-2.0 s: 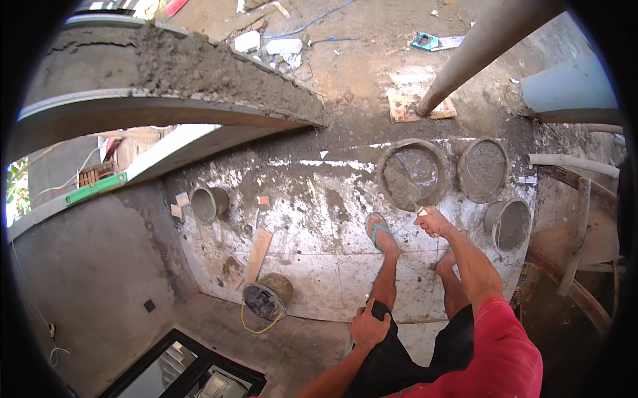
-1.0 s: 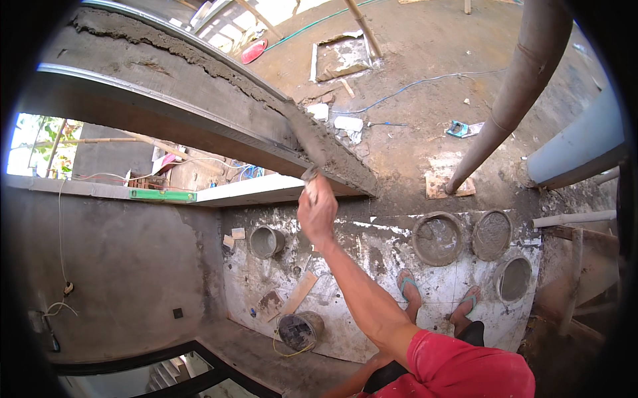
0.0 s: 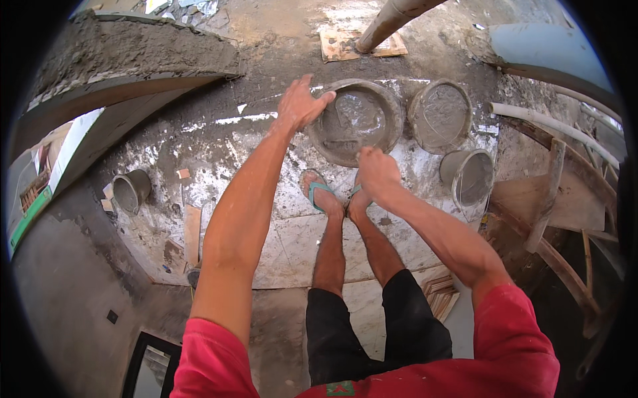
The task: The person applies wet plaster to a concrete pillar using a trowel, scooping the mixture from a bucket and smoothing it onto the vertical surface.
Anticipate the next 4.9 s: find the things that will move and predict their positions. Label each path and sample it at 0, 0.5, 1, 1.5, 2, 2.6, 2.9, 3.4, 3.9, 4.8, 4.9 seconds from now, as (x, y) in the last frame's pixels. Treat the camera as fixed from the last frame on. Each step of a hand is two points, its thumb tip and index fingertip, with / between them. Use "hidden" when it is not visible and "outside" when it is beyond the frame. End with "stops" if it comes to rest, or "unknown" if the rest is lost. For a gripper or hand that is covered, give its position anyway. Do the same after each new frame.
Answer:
pointed steel trowel with pale handle: (356, 144) (400, 153) (352, 167) (381, 168) (423, 90) hidden hidden (245, 390) (274, 340) hidden hidden
wide grey bucket of wet plaster: (355, 122) (358, 136) (359, 148) (359, 149) (292, 188) (227, 302) (249, 323) (234, 382) (230, 389) (220, 334) (214, 330)
left hand: (331, 95)/(305, 77) (366, 107)/(355, 94) (333, 141)/(322, 139) (322, 152)/(316, 154) (274, 223)/(273, 217) (228, 340)/(237, 322) (242, 357)/(249, 340) (254, 396)/(251, 378) (259, 393)/(253, 373) (248, 362)/(242, 345) (243, 361)/(236, 343)
right hand: (365, 167)/(372, 157) (401, 178)/(406, 177) (366, 185)/(372, 191) (395, 201)/(397, 204) (432, 227)/(395, 201) unknown

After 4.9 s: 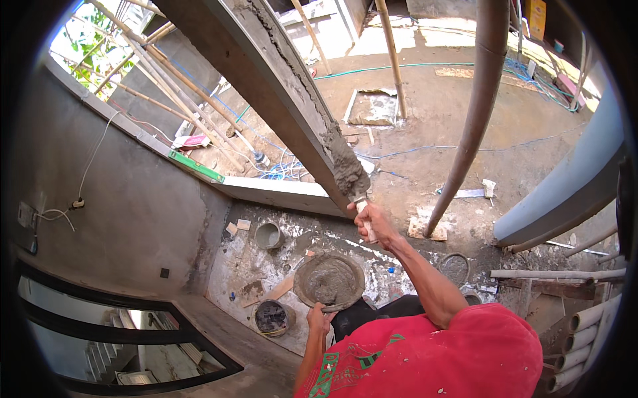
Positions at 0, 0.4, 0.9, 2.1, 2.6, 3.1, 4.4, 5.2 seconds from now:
pointed steel trowel with pale handle: (353, 182) (414, 118) (307, 204) (345, 287) (386, 80) (317, 166) (348, 294) (326, 160)
wide grey bucket of wet plaster: (329, 282) (325, 291) (324, 296) (330, 286) (327, 287) (327, 291) (336, 287) (336, 280)
left hand: (323, 305)/(322, 300) (317, 314)/(317, 311) (320, 317)/(319, 314) (324, 307)/(326, 305) (318, 308)/(318, 306) (319, 312)/(320, 309) (329, 307)/(330, 303) (326, 299)/(328, 298)
right hand: (362, 215)/(353, 209) (374, 143)/(385, 135) (302, 239)/(307, 223) (367, 284)/(368, 288) (360, 121)/(361, 102) (314, 185)/(320, 166) (370, 292)/(373, 293) (337, 200)/(326, 193)

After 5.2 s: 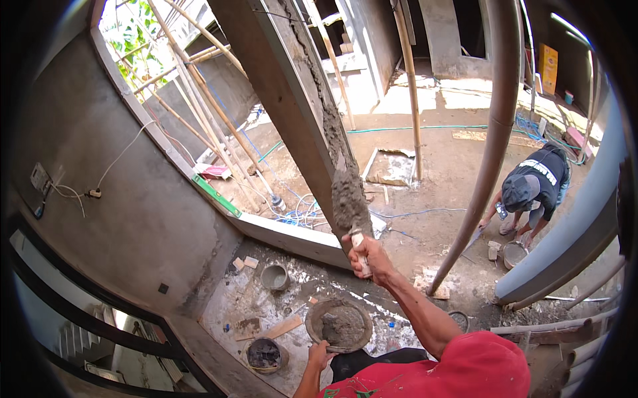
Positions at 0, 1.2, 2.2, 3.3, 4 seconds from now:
pointed steel trowel with pale handle: (351, 211) (375, 290) (346, 302) (349, 337) (330, 255)
left hand: (326, 342)/(328, 342) (329, 335)/(332, 335) (339, 341)/(341, 339) (338, 342)/(339, 338) (324, 320)/(325, 318)
right hand: (357, 247)/(347, 240) (394, 309)/(393, 299) (364, 309)/(367, 308) (371, 342)/(374, 341) (350, 284)/(338, 290)

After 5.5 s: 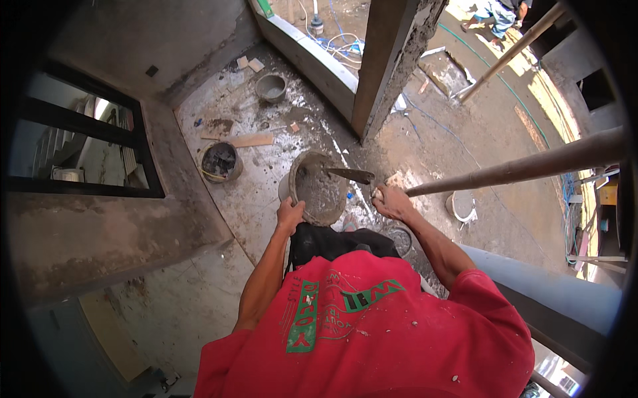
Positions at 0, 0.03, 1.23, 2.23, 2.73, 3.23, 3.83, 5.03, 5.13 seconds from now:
pointed steel trowel with pale handle: (357, 177) (354, 179) (359, 37) (383, 4) (354, 168) (329, 214) (316, 146) (376, 84) (390, 102)
wide grey bucket of wet plaster: (316, 188) (318, 189) (307, 164) (298, 157) (314, 185) (315, 192) (296, 187) (302, 185) (305, 187)
left hand: (301, 202)/(298, 202) (302, 203)/(300, 203) (298, 168)/(296, 167) (295, 181)/(293, 178) (302, 203)/(299, 199) (305, 212)/(305, 210) (290, 202)/(286, 199) (292, 186)/(288, 185) (295, 187)/(291, 187)
right hand: (377, 200)/(380, 192) (373, 199)/(376, 191) (380, 85)/(350, 83) (377, 42)/(393, 18) (372, 191)/(375, 184) (345, 211)/(353, 212) (343, 163)/(336, 175) (371, 104)/(383, 84) (381, 133)/(388, 120)

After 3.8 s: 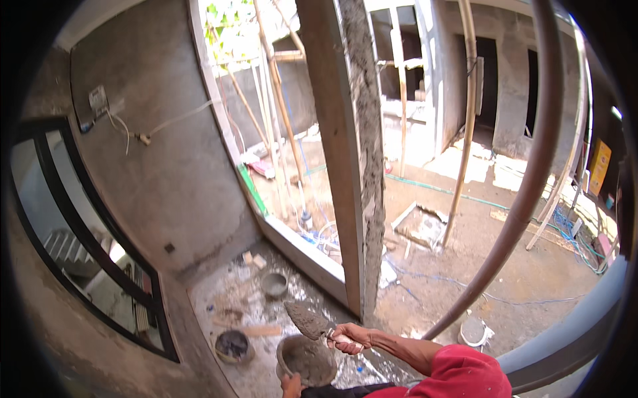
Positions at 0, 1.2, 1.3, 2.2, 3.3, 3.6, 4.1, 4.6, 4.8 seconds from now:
pointed steel trowel with pale handle: (314, 325) (348, 272) (363, 281) (385, 53) (343, 341) (352, 357) (346, 370) (330, 366) (326, 348)
wide grey bucket of wet plaster: (306, 361) (311, 359) (314, 360) (313, 359) (316, 365) (323, 363) (329, 364) (317, 361) (322, 363)
left hand: (301, 373)/(298, 371) (301, 360)/(298, 360) (305, 361)/(301, 361) (302, 365)/(300, 365) (309, 380)/(308, 380) (319, 380)/(318, 379) (324, 380)/(323, 383) (312, 378)/(310, 379) (318, 376)/(313, 375)
right hand: (338, 335)/(334, 345) (347, 288)/(353, 270) (360, 306)/(365, 295) (393, 76)/(402, 89) (363, 347)/(368, 344) (367, 360)/(369, 360) (362, 366)/(367, 364) (357, 369)/(359, 372) (351, 352)/(346, 361)

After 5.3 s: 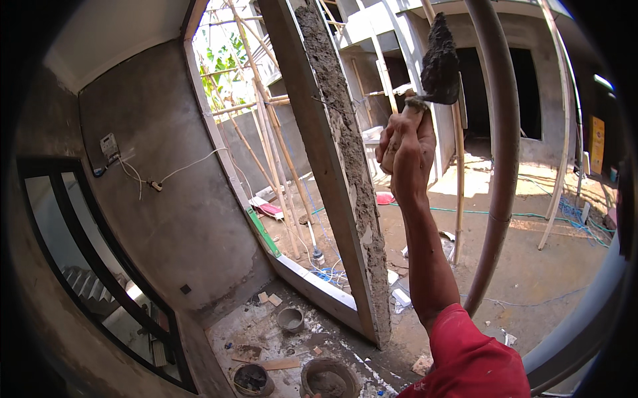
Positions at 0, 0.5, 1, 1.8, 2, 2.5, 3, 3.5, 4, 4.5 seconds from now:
pointed steel trowel with pale handle: (435, 80) (357, 137) (381, 348) (343, 395) (347, 384) (394, 196) (382, 131) (374, 355) (345, 385) (348, 384)
left hand: (319, 388)/(319, 389) (321, 388)/(319, 389) outside outside outside (319, 396)/(316, 394) (323, 396)/(318, 396) outside (332, 397)/(332, 396) outside
right hand: (401, 122)/(407, 99) (365, 177)/(370, 160) (381, 371)/(386, 363) (365, 395)/(370, 397) (371, 387)/(375, 390) (385, 238)/(379, 221) (376, 178)/(386, 164) (378, 373)/(383, 363) (364, 386)/(368, 383) (352, 386)/(357, 385)

